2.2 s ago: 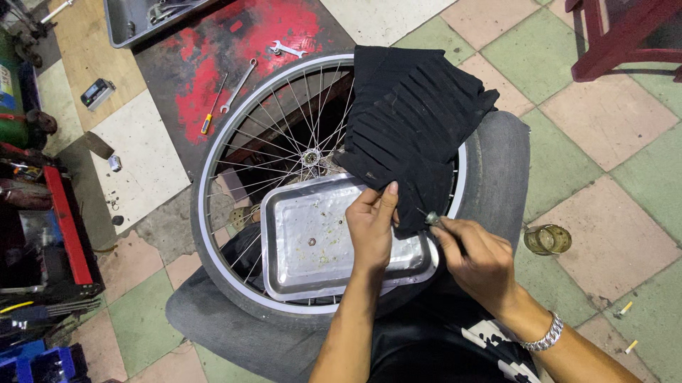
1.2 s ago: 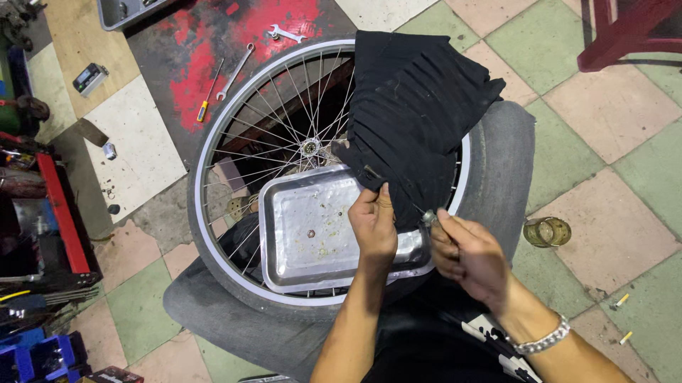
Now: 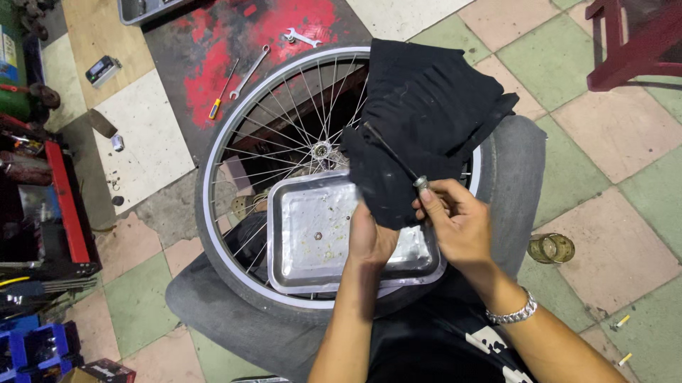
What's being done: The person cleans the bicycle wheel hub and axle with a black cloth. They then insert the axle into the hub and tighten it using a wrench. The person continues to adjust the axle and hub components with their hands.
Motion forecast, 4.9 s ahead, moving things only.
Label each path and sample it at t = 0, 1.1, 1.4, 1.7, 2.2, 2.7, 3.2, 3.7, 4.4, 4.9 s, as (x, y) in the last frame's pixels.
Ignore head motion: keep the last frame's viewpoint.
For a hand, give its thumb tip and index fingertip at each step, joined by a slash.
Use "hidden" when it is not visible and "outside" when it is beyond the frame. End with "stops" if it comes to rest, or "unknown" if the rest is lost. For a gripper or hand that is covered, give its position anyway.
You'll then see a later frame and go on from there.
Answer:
black cloth: (424, 122) (418, 127) (423, 122) (416, 119) (420, 122) (418, 122) (420, 122) (405, 118) (419, 118) (419, 126)
dark steel axle: (399, 160) (390, 178) (398, 176) (402, 170) (404, 176) (396, 183) (440, 222) (451, 202) (424, 192) (411, 161)
left hand: (371, 187)/(393, 176) (397, 195)/(403, 192) (399, 193)/(402, 190) (400, 195)/(405, 188) (410, 196)/(408, 183) (408, 192)/(412, 190) (399, 188)/(402, 179) (338, 170)/(354, 163) (392, 166)/(401, 165) (415, 193)/(419, 190)
right hand: (421, 193)/(419, 190) (421, 194)/(416, 216) (424, 200)/(430, 223) (438, 198)/(436, 219) (427, 211)/(429, 205) (425, 205)/(427, 203) (449, 221)/(457, 249) (476, 240)/(483, 237) (437, 201)/(434, 232) (443, 191)/(452, 217)

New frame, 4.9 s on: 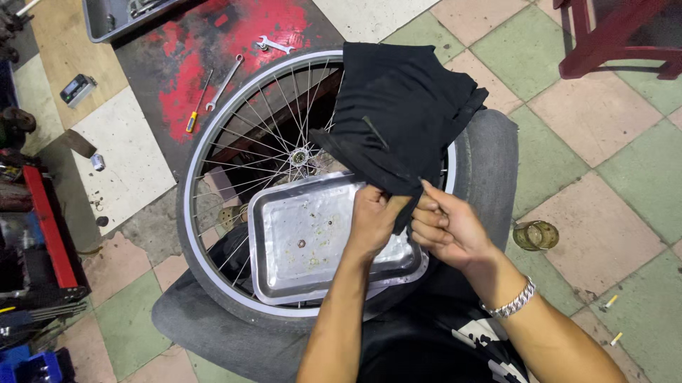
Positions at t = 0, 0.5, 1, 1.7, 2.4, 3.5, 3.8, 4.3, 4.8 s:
black cloth: (400, 119) (425, 105) (543, 58) (485, 152) stops
dark steel axle: (394, 155) (495, 103) (510, 107) (331, 132) (350, 151) (362, 161) (360, 166) (345, 119) (329, 135)
shallow metal tray: (335, 237) (335, 237) (335, 237) (315, 233) (331, 230) (331, 230) (334, 231) (288, 192) (154, 98)
left hand: (400, 187)/(404, 183) (468, 125)/(459, 134) (544, 64)/(535, 67) (219, 223)/(205, 220) (291, 244)/(284, 232) (264, 256)/(265, 248) (253, 263)/(250, 255) (224, 238)/(223, 232) (166, 136)/(161, 135)
right hand: (427, 184)/(438, 209) (496, 147)/(507, 170) (533, 142)/(512, 164) (358, 115)/(360, 114) (372, 132)/(377, 137) (393, 146)/(394, 147) (397, 152)/(394, 153) (382, 101)/(379, 109) (354, 112)/(351, 119)

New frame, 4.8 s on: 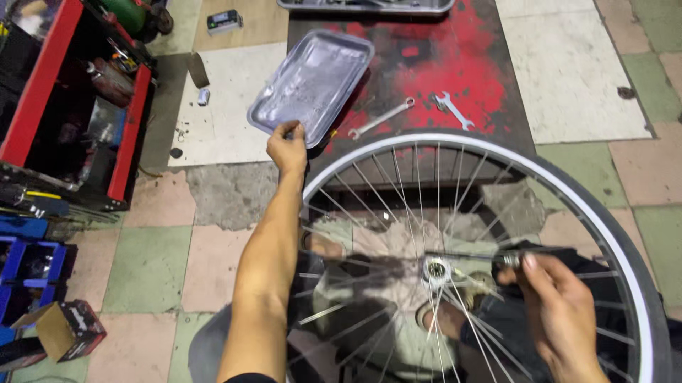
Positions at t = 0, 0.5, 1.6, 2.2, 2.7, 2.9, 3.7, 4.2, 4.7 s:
dark steel axle: (480, 257) (484, 265) (473, 266) (482, 249) (473, 262) (468, 269) (423, 263) (420, 267) (428, 277)
shallow metal tray: (312, 87) (314, 93) (303, 106) stops
bicycle wheel: (445, 279) (445, 279) (445, 279) (445, 279) (445, 279) (425, 287) (419, 281) (418, 281) (435, 283)
steel cone nut: (441, 105) (441, 105) hidden (290, 154) (293, 182) (291, 235) (307, 248) (306, 250) (214, 304)
left hand: (299, 127)/(295, 123) (308, 127)/(304, 124) (424, 118)/(419, 111) (297, 154)/(288, 156) (302, 178)/(289, 174) (301, 230)/(293, 224) (321, 242)/(313, 234) (324, 241)/(316, 230) (236, 273)/(225, 261)
right hand: (530, 263)/(517, 261) (541, 265)/(529, 265) (527, 269)/(515, 267) (531, 254)/(523, 252) (518, 267)/(517, 265) (506, 261)/(510, 255) (421, 260)/(430, 253) (422, 270)/(434, 262) (428, 365)/(454, 300)

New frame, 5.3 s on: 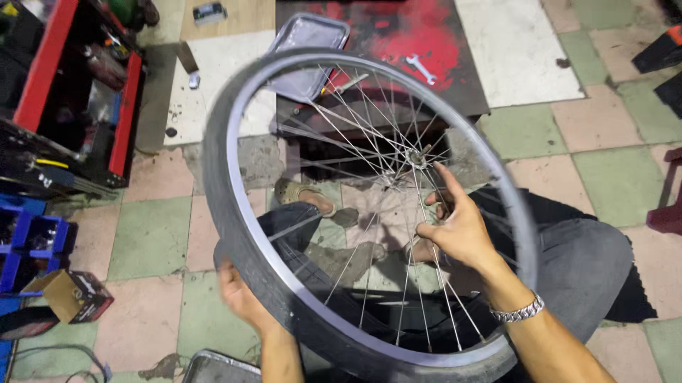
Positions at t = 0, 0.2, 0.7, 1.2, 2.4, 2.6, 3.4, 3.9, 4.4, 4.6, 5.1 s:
dark steel axle: (413, 161) (413, 171) (442, 173) (437, 178) (435, 163) (433, 167) (428, 168) (433, 177) (434, 179) (425, 190) (411, 203)
bicycle wheel: (392, 183) (385, 188) (414, 178) (453, 175) (450, 169) (448, 172) (444, 173) (448, 182) (423, 182) (436, 193) (424, 208)
steel cone nut: hidden hidden hidden (385, 179) (393, 173) (395, 171) (389, 170) (399, 176) (396, 187) (395, 191) (388, 198)
left hand: (242, 254)/(245, 247) (320, 237)/(326, 228) (394, 268)/(410, 260) (385, 182)/(381, 175) (396, 167)/(389, 172) (396, 181)/(393, 171) (392, 175)/(390, 166) (401, 180)/(397, 169) (392, 186)/(391, 182) (395, 192)/(394, 190) (390, 198)/(387, 198)
right hand: (421, 230)/(437, 164) (434, 234)/(449, 166) (459, 239)/(480, 169) (462, 227)/(473, 180) (458, 212)/(475, 165) (456, 215)/(470, 171) (475, 156)/(472, 151) (473, 160)/(461, 167) (472, 175)/(462, 187) (469, 180)/(456, 190) (442, 207)/(429, 208)

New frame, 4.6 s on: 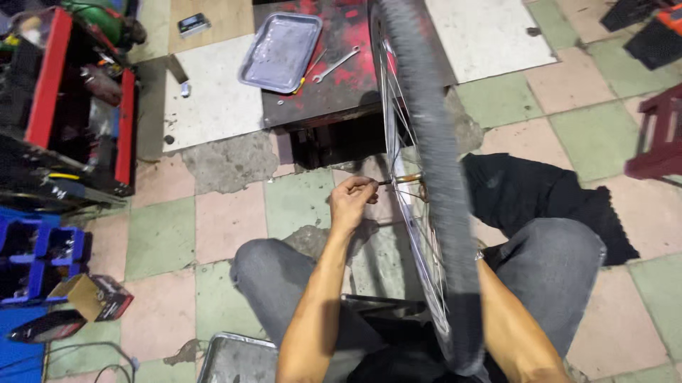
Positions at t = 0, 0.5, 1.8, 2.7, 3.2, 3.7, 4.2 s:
dark steel axle: (405, 179) (398, 189) stops
bicycle wheel: (418, 179) (412, 191) (408, 187) stops
left hand: (375, 186)/(375, 183) (376, 188)/(373, 189) (373, 183)/(370, 182) (370, 176)/(366, 193) (368, 180)/(362, 193) (368, 179)/(367, 187) (368, 182)/(366, 185)
right hand: (444, 165)/(434, 176) (427, 191)/(415, 193) (422, 180)/(413, 189) stops

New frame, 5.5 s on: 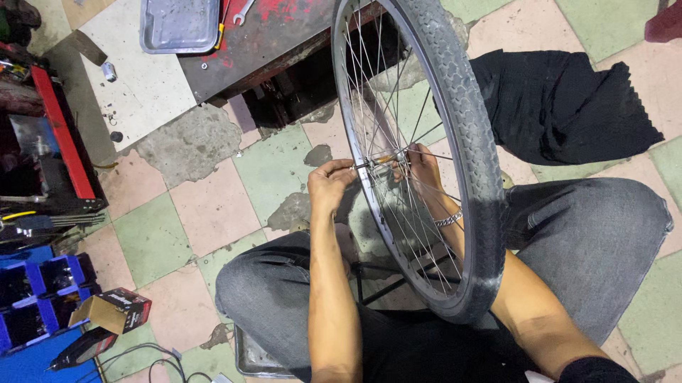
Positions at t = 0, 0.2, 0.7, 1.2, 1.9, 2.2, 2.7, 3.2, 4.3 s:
left hand: (354, 169)/(351, 160) (345, 165)/(346, 161) (348, 164)/(346, 166) (352, 165)/(352, 167) (348, 160)/(349, 159) (352, 168)/(351, 158) (349, 161)/(349, 159) (355, 163)/(354, 165) (346, 149)/(352, 158)

